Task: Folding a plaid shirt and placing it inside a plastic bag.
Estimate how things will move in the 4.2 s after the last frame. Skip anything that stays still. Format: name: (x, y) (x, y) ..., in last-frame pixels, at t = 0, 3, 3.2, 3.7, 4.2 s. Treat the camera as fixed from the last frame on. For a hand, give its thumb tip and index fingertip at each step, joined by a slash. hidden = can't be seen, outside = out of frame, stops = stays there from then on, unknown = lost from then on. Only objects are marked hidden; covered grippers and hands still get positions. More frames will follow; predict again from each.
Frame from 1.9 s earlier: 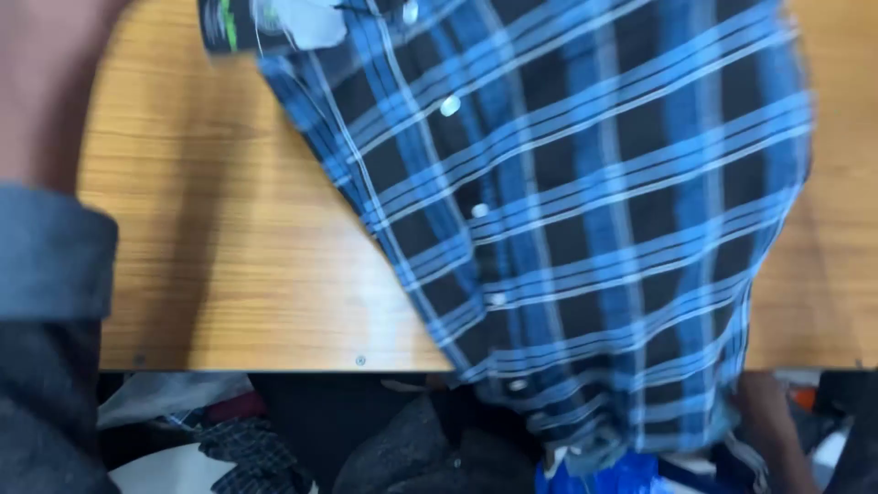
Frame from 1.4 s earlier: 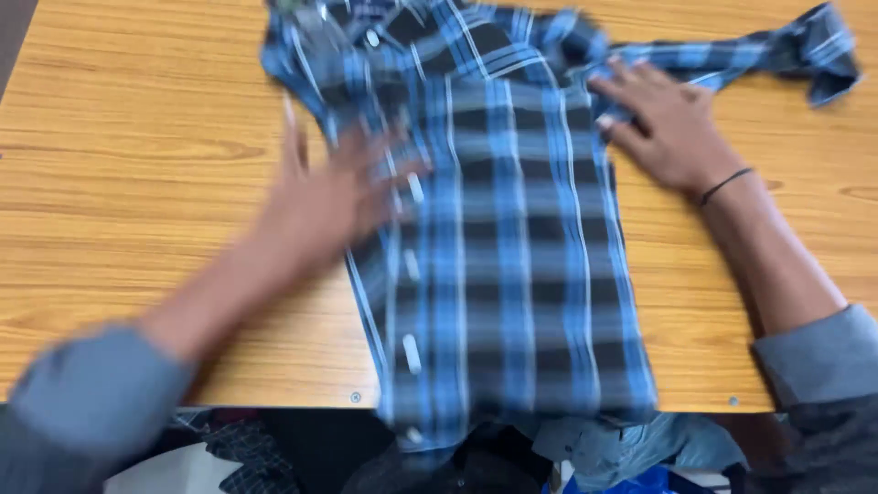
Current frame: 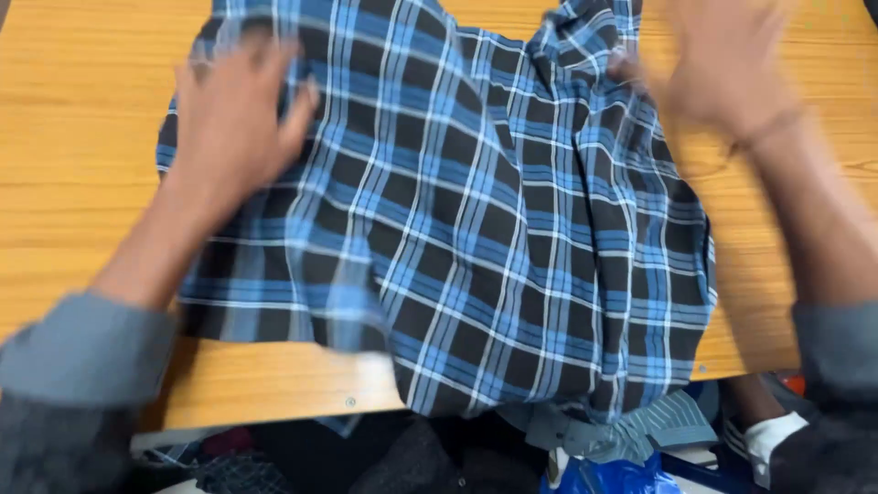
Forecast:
blue and black plaid shirt: (446, 213) (447, 207) (448, 189) (449, 148) (478, 222)
left hand: (291, 82)/(281, 46) (276, 148)/(256, 98) (275, 147)/(255, 96) (261, 171)/(229, 116) (222, 366)/(206, 293)

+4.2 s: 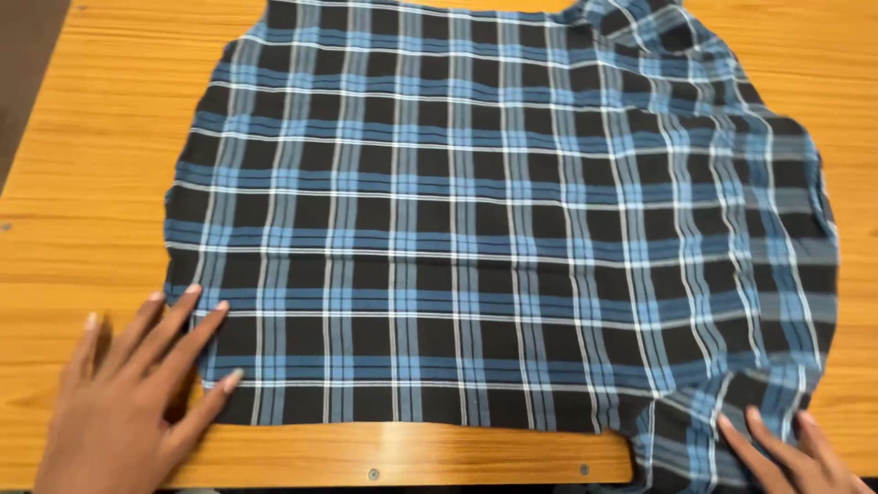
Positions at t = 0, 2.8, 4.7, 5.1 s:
blue and black plaid shirt: (501, 226) (474, 163) (435, 196) (428, 203)
left hand: (237, 385)/(219, 308) (311, 115)/(303, 66) (167, 377)/(170, 354) (166, 389)/(152, 377)
right hand: (735, 460)/(737, 415) outside unknown

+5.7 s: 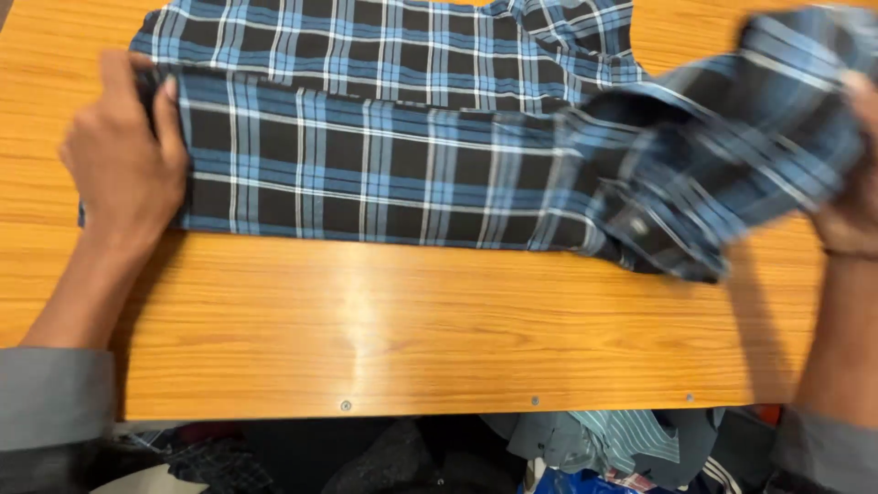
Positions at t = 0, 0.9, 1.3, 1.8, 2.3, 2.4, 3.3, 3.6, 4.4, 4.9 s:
blue and black plaid shirt: (425, 137) (361, 120) (404, 132) (406, 138) (409, 140) (408, 141) (393, 138) (392, 137) (383, 120) (405, 192)
left hand: (160, 100)/(140, 80) (559, 158)/(567, 107) (161, 117)/(160, 74) (84, 122)/(114, 98) (144, 158)/(185, 128) (125, 150)/(172, 118) (74, 160)/(112, 132) (76, 162)/(115, 133) (272, 188)/(286, 133) (251, 244)/(260, 170)
right hand: (819, 86)/(785, 52) (644, 139)/(657, 76) (539, 201)/(540, 175) (586, 250)/(576, 177) (641, 225)/(593, 180) (649, 222)/(595, 178) (585, 247)/(563, 193) (594, 208)/(586, 160) (546, 198)/(533, 148) (584, 264)/(587, 204)

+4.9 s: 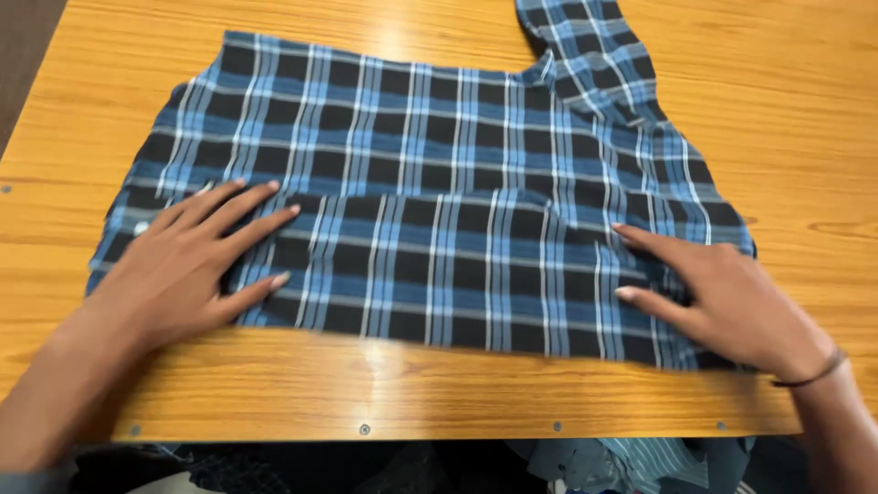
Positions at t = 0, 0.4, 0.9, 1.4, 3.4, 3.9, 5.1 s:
blue and black plaid shirt: (432, 213) (449, 213) (435, 193) (416, 202) (424, 242) (416, 239) (455, 249)
left hand: (281, 268)/(289, 194) (280, 131)/(281, 80) (229, 48)/outside (133, 65)/(141, 79) unknown
right hand: (618, 285)/(620, 221) (633, 130)/(630, 89) (654, 89)/(664, 75) (708, 91)/(714, 61) (582, 232)/(584, 216) (506, 247)/(509, 181) (586, 267)/(609, 192)

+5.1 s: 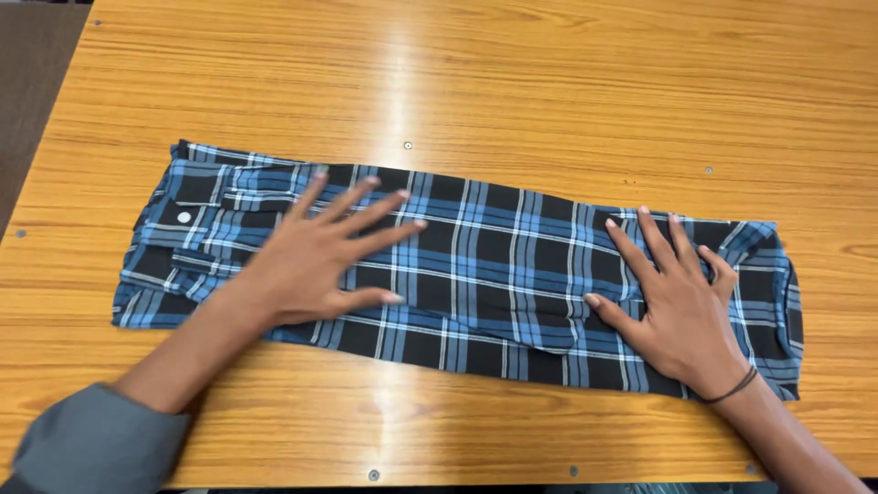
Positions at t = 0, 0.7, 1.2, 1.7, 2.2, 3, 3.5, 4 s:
blue and black plaid shirt: (460, 274) (491, 196) (498, 195) (483, 239) (487, 205) (470, 187) (466, 189) (476, 190)
left hand: (394, 298)/(416, 223) (470, 375)/(479, 326) (458, 410)/(471, 353) (412, 488)/(428, 463) (416, 188)/(406, 144) (407, 204)/(420, 171) (399, 203)/(425, 150) (421, 239)/(438, 191)
right hand: (593, 291)/(615, 215) (492, 116)/(503, 66) (557, 279)/(547, 256) (574, 451)/(552, 420) (587, 211)/(587, 179) (510, 213)/(508, 161) (501, 225)/(481, 161) (512, 198)/(519, 145)

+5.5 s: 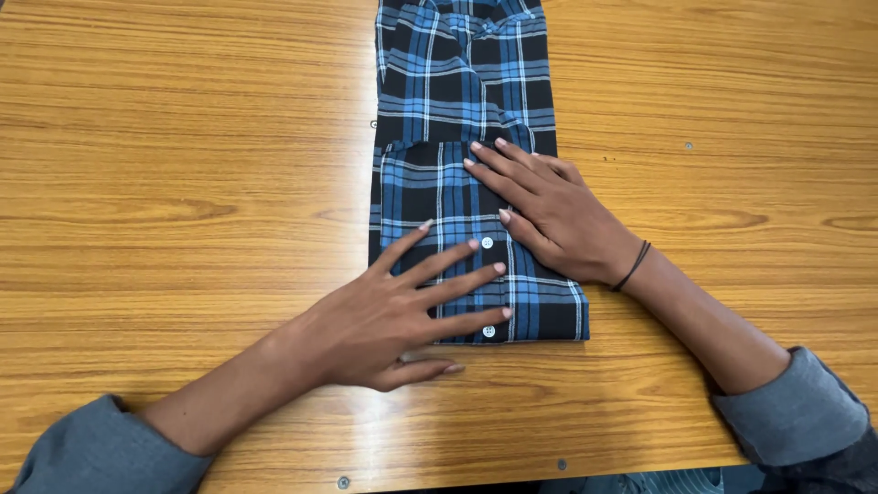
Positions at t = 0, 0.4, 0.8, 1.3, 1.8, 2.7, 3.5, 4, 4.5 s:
blue and black plaid shirt: (466, 178) (468, 172) (456, 165) (417, 168) (417, 165) (489, 192) (457, 156) (449, 144) (451, 153)
left hand: (460, 382)/(508, 323) (459, 321)/(479, 302) (421, 190)/(389, 187) (409, 58)/(406, 63) (491, 198)/(469, 120) (379, 195)/(415, 162) (374, 200)/(395, 184) (360, 175)/(369, 149) (354, 202)/(387, 185)
right hand: (503, 213)/(472, 162) (502, 216)/(474, 161) (523, 272)/(459, 217) (454, 237)/(440, 228) (556, 152)/(559, 162) (540, 174)/(563, 117) (504, 290)/(492, 177) (526, 225)/(504, 184) (547, 213)/(518, 195)

